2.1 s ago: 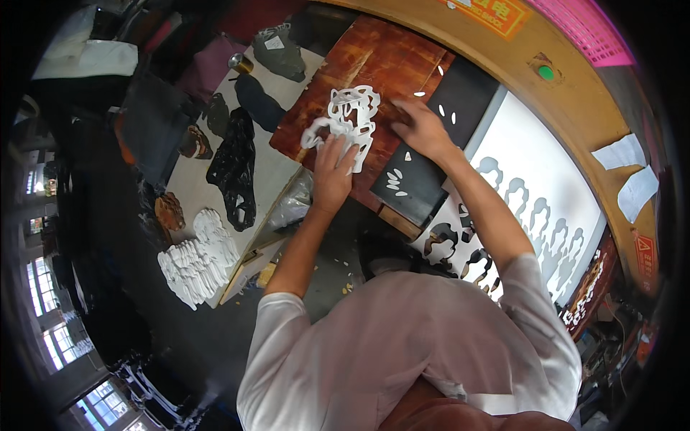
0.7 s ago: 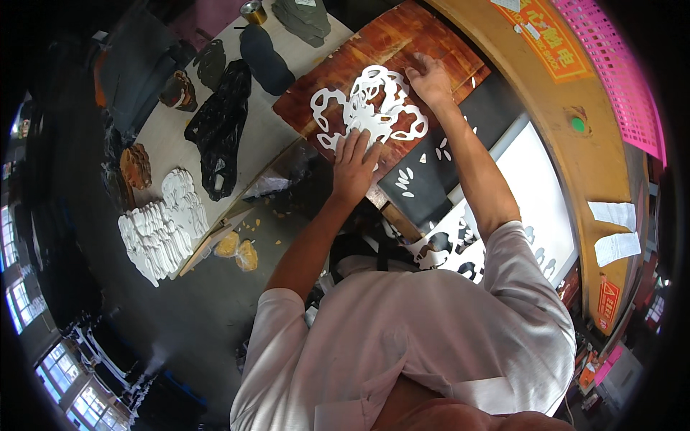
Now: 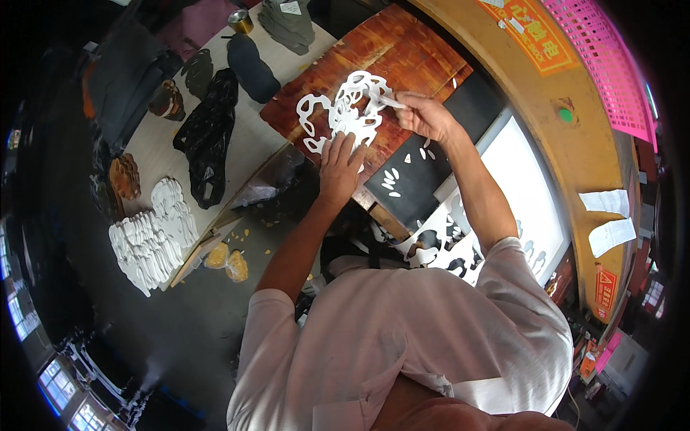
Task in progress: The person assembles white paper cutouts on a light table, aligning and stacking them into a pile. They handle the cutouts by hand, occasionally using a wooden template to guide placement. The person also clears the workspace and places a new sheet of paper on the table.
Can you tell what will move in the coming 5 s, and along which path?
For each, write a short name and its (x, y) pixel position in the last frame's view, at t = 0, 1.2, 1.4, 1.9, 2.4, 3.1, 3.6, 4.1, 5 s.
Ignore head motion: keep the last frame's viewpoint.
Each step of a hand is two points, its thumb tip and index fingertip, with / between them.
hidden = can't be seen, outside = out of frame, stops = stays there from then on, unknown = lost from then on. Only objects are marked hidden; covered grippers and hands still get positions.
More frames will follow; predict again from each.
wooden cutting die template: hidden hidden hidden (546, 297) (546, 297) (550, 291) (555, 298) (518, 173) (507, 196)
large white sheet with cut holes: (507, 205) (507, 205) (507, 205) (499, 228) (500, 243) (510, 248) (501, 246) (505, 240) (506, 250)
white openwork cutout: (379, 106) (372, 121) hidden hidden hidden hidden hidden hidden hidden
white openwork cutout: (317, 122) (342, 83) (356, 42) (355, 107) stops
sliding red-brown press board with cutting mat: (474, 162) (474, 162) (474, 162) (474, 162) (474, 162) (474, 162) (474, 162) (474, 162) (498, 233)
left hand: (359, 163)/(364, 147) (336, 86)/(353, 63) (362, 74)/(397, 66) (395, 171)/(398, 151) (428, 226)/(414, 225) (502, 287)/(505, 278) (458, 218)/(468, 205) (455, 211)/(466, 203) (446, 230)/(452, 223)
right hand: (397, 92)/(388, 92) (440, 168)/(436, 167) (471, 198)/(465, 196) (506, 290)/(509, 286) (501, 334)/(499, 333) (538, 293)/(546, 292) (552, 296)/(549, 294) (500, 185)/(506, 181) (511, 276)/(509, 272)

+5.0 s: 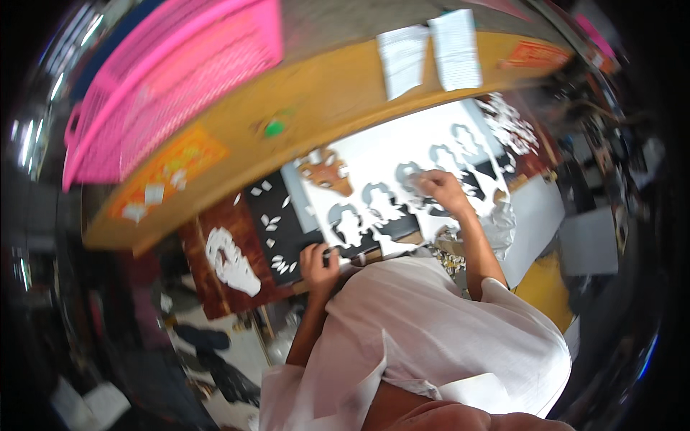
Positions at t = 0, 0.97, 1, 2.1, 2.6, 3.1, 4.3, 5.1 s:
wooden cutting die template: (326, 172) hidden hidden (312, 127) (341, 105) (339, 119) hidden (381, 143)
large white sheet with cut holes: (397, 175) (407, 200) (401, 203) (373, 147) (375, 144) (375, 144) (414, 199) (404, 170)
sliding red-brown press board with cutting mat: (372, 183) (385, 193) (381, 195) (352, 157) (352, 157) (352, 157) (385, 194) (381, 180)
left hand: (334, 249)/(327, 244) (328, 226)/(323, 234) (329, 226)/(324, 235) (315, 167)/(317, 171) (338, 170)/(332, 161) (333, 169)/(332, 162) (383, 212)/(379, 210) (388, 214)/(385, 212)
right hand: (420, 182)/(419, 181) (416, 195)/(419, 190) (416, 196)/(419, 192) (325, 146)/(314, 130) (352, 129)/(342, 111) (350, 149)/(341, 134) (451, 185)/(450, 178) (448, 181)/(450, 172)

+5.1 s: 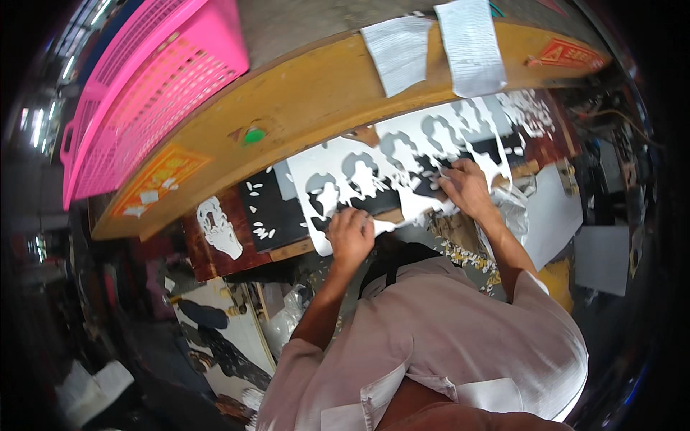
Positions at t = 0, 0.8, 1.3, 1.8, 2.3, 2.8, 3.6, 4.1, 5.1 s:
wooden cutting die template: (363, 136) (386, 89) (403, 111) (377, 118) (380, 119) (387, 117) hidden hidden (382, 124)
large white sheet with cut holes: (397, 162) (384, 158) (384, 158) (384, 158) (384, 158) (384, 158) (410, 209) (405, 253) (395, 168)
sliding red-brown press board with cutting mat: (377, 167) (370, 161) (370, 161) (370, 161) (370, 161) (370, 161) (395, 185) (358, 231) (384, 159)
left hand: (368, 216)/(364, 213) (353, 182)/(350, 187) (361, 170)/(354, 157) (359, 170)/(355, 158) (358, 168)/(354, 156) (358, 169)/(356, 157) (418, 255)/(412, 258) (380, 331)/(372, 333) (420, 160)/(416, 166)
right hand: (442, 180)/(446, 169) (399, 93)/(392, 84) (414, 138)/(410, 116) (400, 143)/(383, 127) (413, 144)/(398, 114) (418, 135)/(407, 103) (554, 140)/(573, 104) (511, 272)/(512, 250) (403, 148)/(391, 128)

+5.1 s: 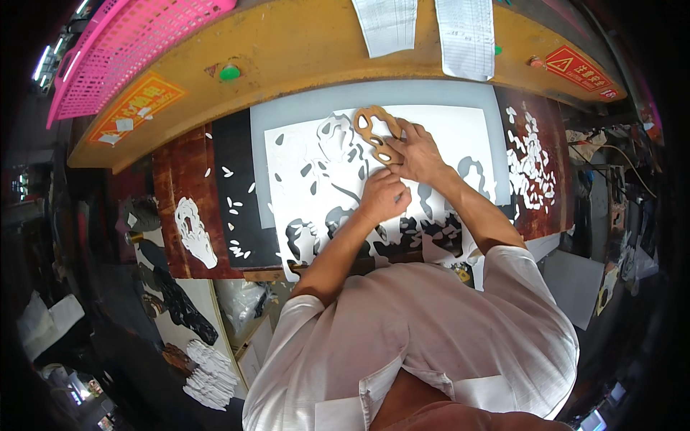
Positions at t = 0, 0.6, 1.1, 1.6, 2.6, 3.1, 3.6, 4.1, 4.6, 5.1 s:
wooden cutting die template: (379, 134) (472, 95) (443, 126) (446, 125) (438, 129) (434, 131) (432, 121) (442, 121) hidden hidden
large white sheet with cut holes: (379, 178) (379, 178) (379, 178) (379, 178) (374, 176) (378, 185) (376, 166) (376, 166) (391, 195) (373, 172)
sliding red-brown press board with cutting mat: (367, 172) (367, 172) (367, 172) (367, 172) (373, 170) (365, 184) (364, 166) (364, 166) (385, 184) (382, 161)
left hand: (409, 187)/(402, 192) (405, 185)/(398, 190) (405, 186)/(400, 191) (408, 186)/(405, 188) (411, 196)/(402, 202) (394, 227)/(391, 230) (377, 179)/(374, 182) (384, 179)/(381, 181) (410, 246)/(409, 244) (406, 198)/(401, 201)
right hand: (395, 165)/(389, 139) (490, 103)/(470, 87) (464, 151)/(453, 131) (477, 135)/(474, 116) (472, 184)/(470, 174) (445, 150)/(451, 121) (429, 137)/(424, 102) (431, 138)/(429, 102) (528, 187)/(546, 173) (483, 194)/(484, 185)

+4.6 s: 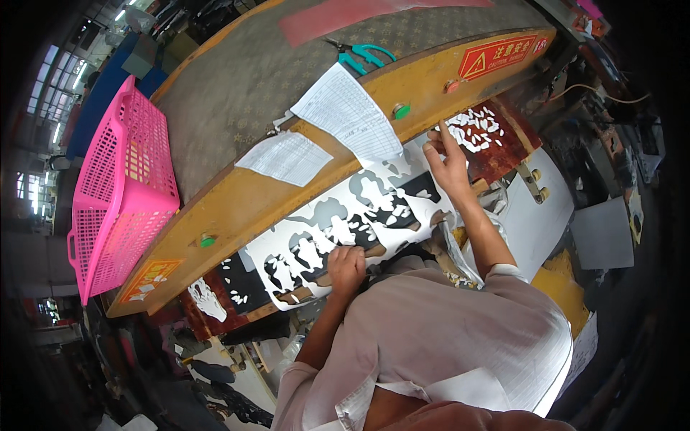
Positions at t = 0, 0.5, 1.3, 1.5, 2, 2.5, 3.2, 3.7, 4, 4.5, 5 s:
wooden cutting die template: hidden hidden (362, 136) (349, 147) (346, 135) (451, 108) (452, 132) (430, 108) (416, 116) stops
large white sheet with cut holes: (345, 221) (324, 210) (334, 207) stops
sliding red-brown press board with cutting mat: (345, 215) (335, 199) (337, 209) (334, 199) stops
left hand: (361, 251)/(361, 250) (339, 214)/(337, 218) (356, 222)/(352, 224) (371, 191)/(366, 194) (368, 179)/(363, 183) (371, 180)/(366, 185) (374, 175)/(370, 180) (375, 178)/(370, 184) (373, 171)/(369, 169) (375, 158)/(365, 145) (363, 164)/(361, 152)
right hand: (425, 144)/(440, 121) (402, 177)/(402, 169) (397, 166)/(391, 148) (377, 163)/(353, 135) (374, 141)/(350, 133) (477, 104)/(439, 97) (473, 123)/(451, 123) (433, 118)/(439, 104) (416, 131)/(416, 112) (380, 146)/(387, 139) (398, 154)/(412, 139)

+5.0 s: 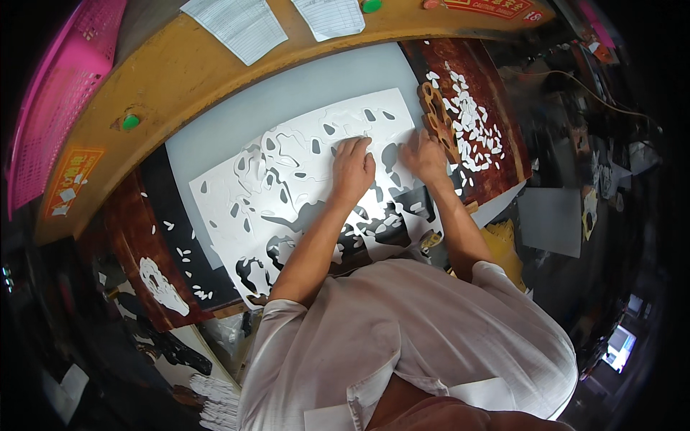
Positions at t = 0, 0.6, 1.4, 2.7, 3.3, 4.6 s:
white openwork cutout: (364, 123) (355, 112) (272, 177) (319, 184) (397, 147) (354, 145)
left hand: (367, 154)/(369, 139) (386, 140)/(370, 121) (250, 178)/(259, 177) (281, 206)/(289, 197) (232, 189)/(211, 167) (352, 174)/(346, 168)
right hand: (406, 147)/(424, 132) (389, 128)/(378, 134) (360, 167)/(352, 154) (301, 209)/(306, 194) (408, 158)/(398, 152) (364, 141)/(360, 144)

